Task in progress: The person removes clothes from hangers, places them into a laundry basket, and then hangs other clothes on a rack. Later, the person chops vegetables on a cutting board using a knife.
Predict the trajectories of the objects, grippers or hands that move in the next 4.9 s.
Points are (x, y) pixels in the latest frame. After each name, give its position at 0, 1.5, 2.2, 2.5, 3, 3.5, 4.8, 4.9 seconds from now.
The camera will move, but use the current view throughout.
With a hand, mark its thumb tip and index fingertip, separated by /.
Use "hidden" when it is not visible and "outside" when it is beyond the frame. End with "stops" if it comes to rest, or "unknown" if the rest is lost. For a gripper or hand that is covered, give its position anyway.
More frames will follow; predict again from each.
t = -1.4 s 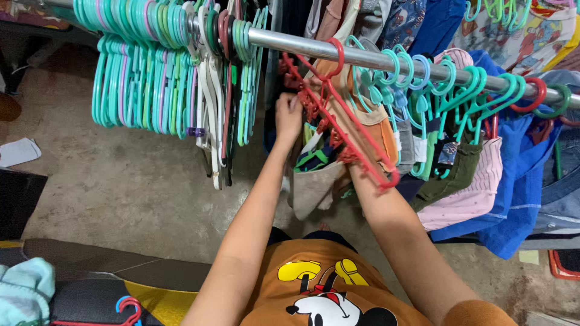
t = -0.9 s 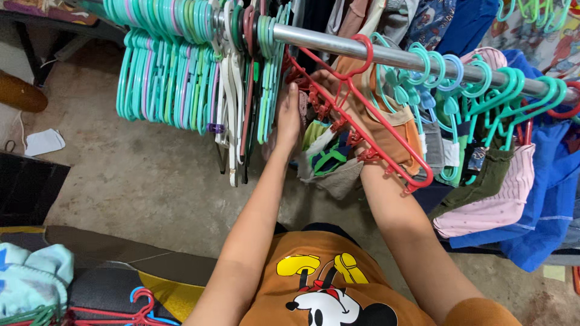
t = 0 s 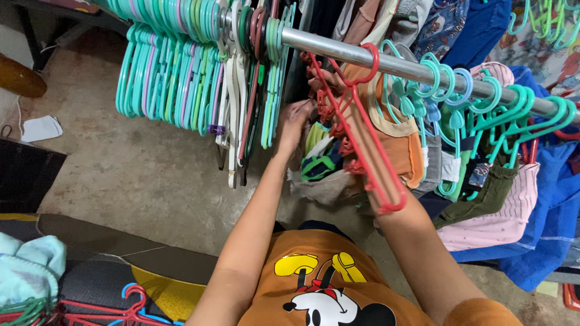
red clip hanger: (355, 131) (364, 128) (334, 101) stops
left hand: (307, 106)/(309, 100) (309, 113)/(298, 99) (304, 212)/(298, 203) outside/(224, 317) outside outside outside outside
right hand: (338, 82)/(320, 76) (352, 80)/(336, 71) (314, 183)/(317, 162) (233, 319)/(221, 296) outside outside outside outside

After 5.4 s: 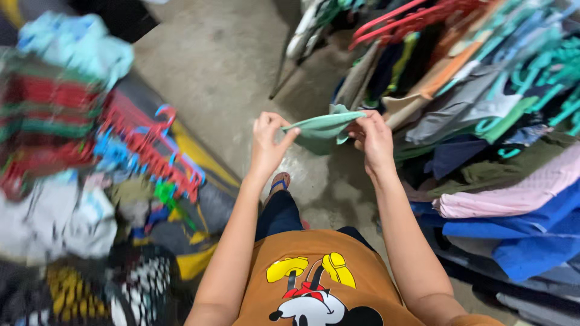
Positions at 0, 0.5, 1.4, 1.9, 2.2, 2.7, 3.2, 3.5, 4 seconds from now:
red clip hanger: (412, 20) (418, 28) (412, 55) (436, 72) (440, 73) (437, 75) (433, 67) (429, 55) (440, 8)
small mint green cloth: (322, 129) (316, 91) (315, 106) (376, 27) (376, 37) (376, 32) (399, 19) (397, 27) hidden
left hand: (297, 131)/(287, 127) (382, 89)/(379, 78) (343, 72)/(338, 69) (379, 20)/(373, 16) (385, 32)/(384, 32) (383, 33)/(385, 35) (394, 26)/(386, 19) (376, 63)/(375, 60) (297, 127)/(296, 117)
right hand: (360, 117)/(356, 115) (433, 39)/(450, 28) outside/(439, 2) (448, 43)/(440, 35) (455, 46)/(448, 38) (455, 52)/(448, 45) (445, 23)/(440, 17) (422, 60)/(423, 53) (302, 125)/(321, 103)

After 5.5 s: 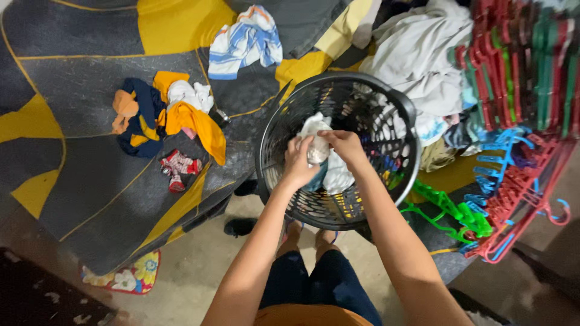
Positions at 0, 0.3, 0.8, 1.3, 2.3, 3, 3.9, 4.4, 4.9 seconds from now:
small blue cloth: (316, 179) (316, 179) (315, 182) (367, 137) outside outside outside outside outside
crumpled white cloth with yellowish mark: (316, 138) (315, 136) (296, 125) (302, 144) stops
left hand: (315, 163)/(310, 138) (311, 144)/(304, 136) (291, 144)/(287, 134) (348, 146)/(339, 135) outside outside outside outside outside
right hand: (324, 134)/(322, 136) (335, 134)/(332, 130) (325, 183)/(325, 176) (396, 164)/(382, 157) outside outside outside outside outside

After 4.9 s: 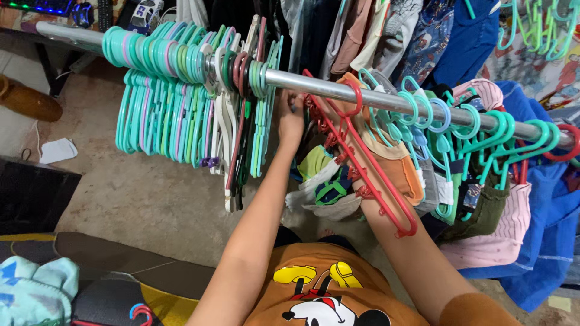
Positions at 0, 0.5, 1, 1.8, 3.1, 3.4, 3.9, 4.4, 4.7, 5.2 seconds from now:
red clip hanger: (359, 154) (356, 153) (337, 158) (337, 158) (337, 158) (337, 158) (337, 158) (337, 158) (337, 154) (340, 151)
plain white cloth: outside outside outside outside outside outside outside (326, 293) (257, 232) (297, 206)
left hand: (301, 96)/(288, 86) (309, 134)/(300, 125) (308, 233)/(307, 226) outside outside outside outside (287, 244)/(285, 246) (284, 187)/(279, 192) (305, 185)/(301, 186)
right hand: (349, 81)/(340, 79) (355, 106)/(349, 101) (324, 206)/(331, 187) outside outside outside outside (339, 205)/(325, 207) (325, 201)/(346, 179) (336, 183)/(340, 175)

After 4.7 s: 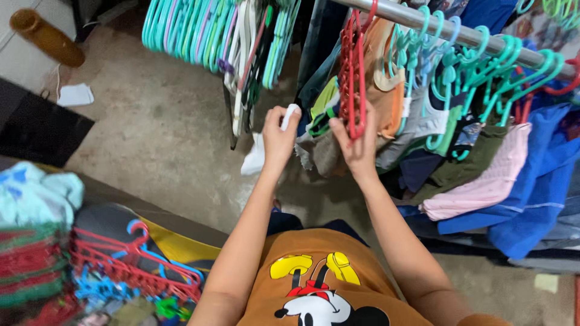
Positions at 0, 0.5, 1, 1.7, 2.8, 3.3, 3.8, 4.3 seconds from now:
red clip hanger: (353, 72) (356, 72) (356, 73) (347, 90) hidden hidden hidden hidden
plain white cloth: (266, 145) (306, 128) (315, 125) (319, 184) outside outside outside hidden
left hand: (297, 110)/(291, 118) (316, 115)/(312, 118) (318, 117)/(316, 120) (317, 150)/(313, 151) outside outside outside (454, 316)/(448, 302)
right hand: (334, 123)/(357, 102) (347, 109)/(352, 103) (342, 123)/(346, 121) (347, 161)/(347, 149) outside outside outside/(217, 299) (480, 311)/(516, 294)

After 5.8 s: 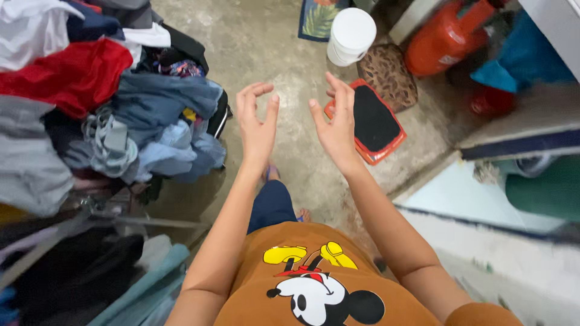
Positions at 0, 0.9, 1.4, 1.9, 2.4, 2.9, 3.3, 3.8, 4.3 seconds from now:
left hand: (275, 99)/(269, 90) outside outside outside outside outside outside outside outside
right hand: (312, 104)/(328, 75) outside outside outside outside outside outside outside outside

